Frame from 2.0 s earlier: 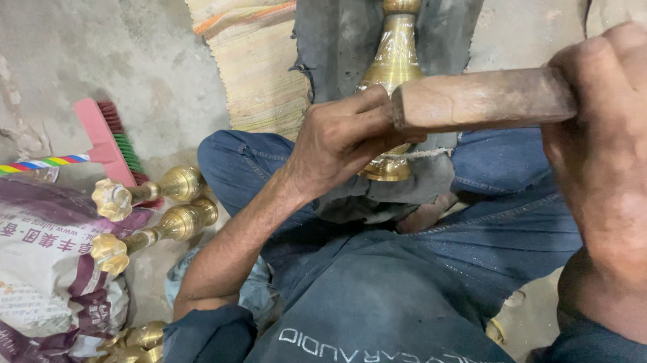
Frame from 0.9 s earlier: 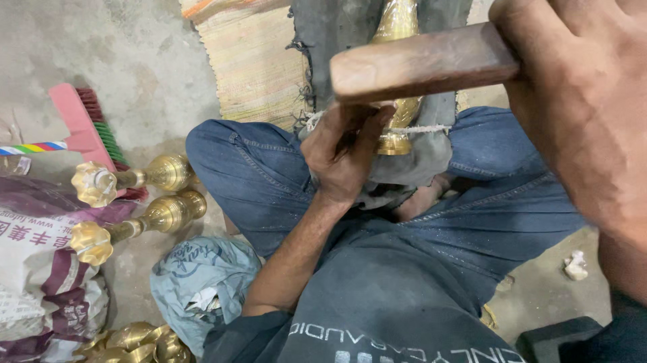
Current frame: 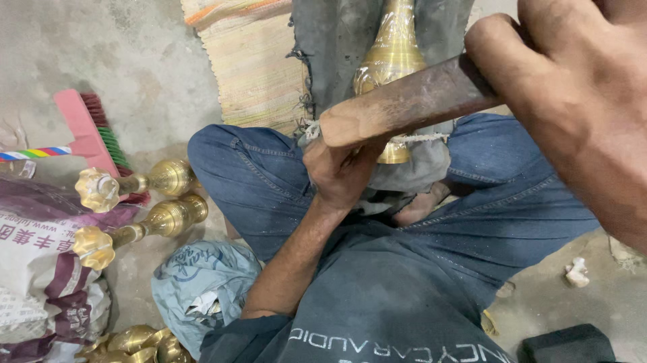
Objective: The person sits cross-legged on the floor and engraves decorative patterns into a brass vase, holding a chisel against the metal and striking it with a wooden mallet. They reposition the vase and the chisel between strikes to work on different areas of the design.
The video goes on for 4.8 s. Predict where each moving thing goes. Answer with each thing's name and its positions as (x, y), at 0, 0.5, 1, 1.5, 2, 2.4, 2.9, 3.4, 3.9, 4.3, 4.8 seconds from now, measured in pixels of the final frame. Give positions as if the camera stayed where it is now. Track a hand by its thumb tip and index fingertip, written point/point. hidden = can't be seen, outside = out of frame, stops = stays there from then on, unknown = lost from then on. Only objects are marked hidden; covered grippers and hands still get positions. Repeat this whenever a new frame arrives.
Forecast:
wooden mallet: (420, 99) (429, 93) (412, 98) (416, 99) (411, 94) (414, 38) (442, 39) (461, 83) (448, 87) (441, 89) (451, 80)
metal chisel: hidden hidden hidden hidden hidden (319, 97) (389, 101) hidden hidden hidden hidden
engraved brass vase: (389, 71) (389, 71) (389, 71) (389, 71) (389, 71) (383, 89) (389, 54) stops
left hand: (383, 131)/(367, 122) (380, 130)/(366, 120) (381, 134)/(365, 126) (379, 135)/(367, 126) (379, 132)/(373, 123) (343, 111)/(337, 104) (393, 122)/(386, 96) (381, 132)/(375, 115) (388, 131)/(379, 115) (388, 132)/(383, 116) (382, 135)/(376, 121)
right hand: (520, 76)/(500, 45) (518, 68)/(496, 37) (494, 86)/(488, 50) (513, 78)/(485, 40) (486, 96)/(478, 56) (394, 107)/outside (471, 70)/(484, 20) (519, 77)/(519, 51) (520, 79)/(519, 48) (512, 80)/(516, 61) (519, 85)/(522, 73)

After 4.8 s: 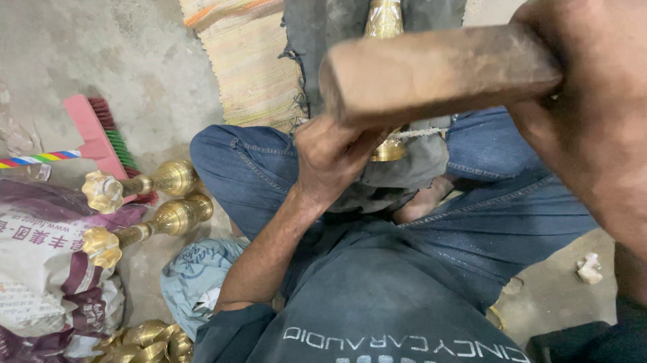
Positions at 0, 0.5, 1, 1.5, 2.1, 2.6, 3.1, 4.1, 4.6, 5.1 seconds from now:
wooden mallet: (450, 72) (431, 87) (443, 86) (437, 77) (436, 82) (431, 94) (401, 24) (396, 53) (377, 66) (385, 49)
engraved brass vase: (384, 26) (384, 26) (384, 26) (384, 26) (384, 26) (384, 26) (376, 86) (394, 107) stops
left hand: (382, 130)/(375, 116) (381, 130)/(375, 119) (381, 133)/(375, 116) (382, 134)/(378, 118) (389, 134)/(381, 117) (375, 136)/(373, 123) (310, 10)/outside (367, 109)/(352, 105) (367, 110)/(353, 101) (370, 102)/(355, 98)
right hand: (522, 74)/(523, 62) (533, 75)/(526, 62) (529, 87)/(525, 57) (494, 78)/(506, 46) (537, 58)/(526, 45) (502, 92)/(517, 67) (390, 101)/(408, 11) (487, 6)/outside (494, 25)/outside unknown

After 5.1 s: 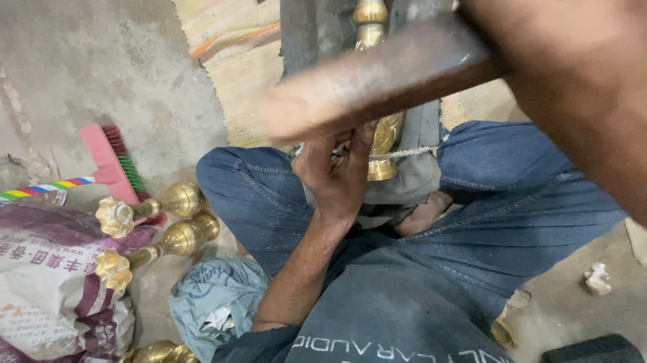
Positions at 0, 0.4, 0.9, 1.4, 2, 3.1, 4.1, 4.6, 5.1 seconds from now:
wooden mallet: (377, 74) (383, 62) (409, 73) (407, 70) (405, 73) (405, 66) (422, 66) (443, 57) (427, 59)
left hand: (367, 122)/(352, 118) (371, 120)/(356, 110) (374, 120)/(357, 105) (380, 120)/(363, 99) (377, 123)/(364, 106) (385, 122)/(374, 100) (384, 127)/(379, 105) stops

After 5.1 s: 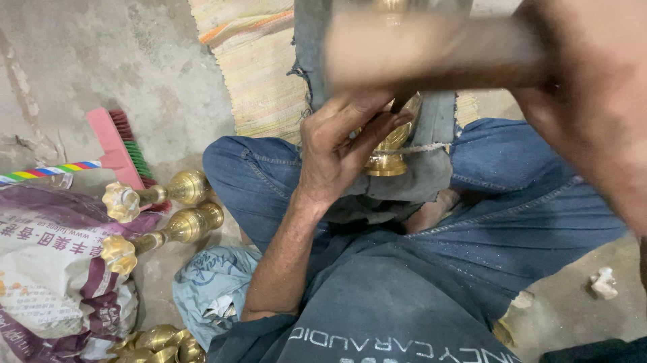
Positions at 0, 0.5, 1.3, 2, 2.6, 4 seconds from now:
wooden mallet: (445, 50) (419, 84) (364, 27) (456, 44) (463, 55) (494, 44)
metal chisel: (400, 103) (359, 76) (293, 32) (403, 94) (396, 94) (407, 91)
engraved brass vase: (408, 109) (408, 109) (369, 94) (387, 58) stops
left hand: (393, 123)/(391, 93) (372, 121)/(374, 106) (295, 33)/outside (393, 120)/(403, 84) stops
right hand: (524, 64)/(513, 32) (497, 68)/(502, 44) (357, 110)/(390, 32) (486, 75)/(506, 28) (513, 69)/(540, 39) (526, 80)/(543, 60)

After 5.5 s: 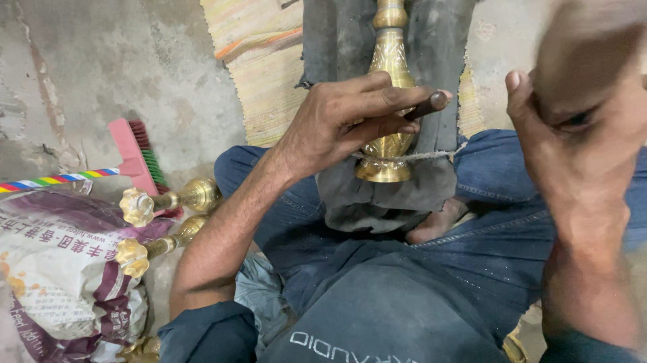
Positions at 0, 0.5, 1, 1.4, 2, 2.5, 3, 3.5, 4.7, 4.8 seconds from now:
wooden mallet: (586, 61) (485, 95) (561, 86) (558, 90) (543, 112) (486, 118) (485, 99) (459, 41) (428, 91) (428, 85)
metal chisel: (425, 108) (426, 112) (427, 116) (428, 118) (425, 122) (409, 115) (393, 109) (380, 102) hidden hidden
left hand: (400, 134)/(418, 99) (407, 135)/(430, 96) (405, 135)/(427, 100) (403, 136)/(425, 104) (402, 138)/(432, 109) (399, 140)/(433, 110) (394, 124)/(405, 92) (392, 122)/(378, 88) (391, 133)/(378, 121) (392, 134)/(382, 121)
right hand: (544, 104)/(550, 86) (534, 114)/(549, 96) (544, 123)/(553, 106) (542, 125)/(558, 108) (546, 118)/(564, 109) (542, 122)/(565, 116) (530, 114)/(543, 102) (530, 67)/(533, 47) (502, 72)/(498, 39) (516, 75)/(504, 45)

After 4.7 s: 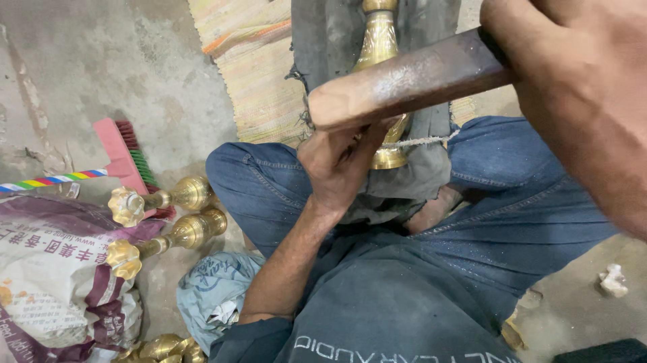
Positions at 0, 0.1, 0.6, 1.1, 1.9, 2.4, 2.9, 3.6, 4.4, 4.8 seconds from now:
wooden mallet: (420, 79) (420, 72) (423, 57) (435, 37) (426, 66) (420, 71) (432, 69) (451, 48) (436, 86) (429, 93)
metal chisel: hidden hidden hidden (373, 98) (378, 110) (382, 113) (386, 110) (391, 106) hidden hidden
left hand: (384, 124)/(371, 111) (385, 124)/(374, 111) (381, 116)/(371, 102) (386, 118)/(371, 94) (385, 118)/(371, 100) (387, 122)/(375, 103) (389, 121)/(382, 99) (383, 125)/(381, 106) (385, 130)/(386, 110) (386, 134)/(386, 115)
right hand: (492, 56)/(488, 22) (506, 58)/(494, 28) (508, 56)/(496, 30) (492, 50)/(480, 14) (508, 58)/(493, 28) (494, 51)/(485, 25) (512, 60)/(506, 40) (524, 67)/(513, 51) (512, 67)/(504, 43) (518, 70)/(506, 51)

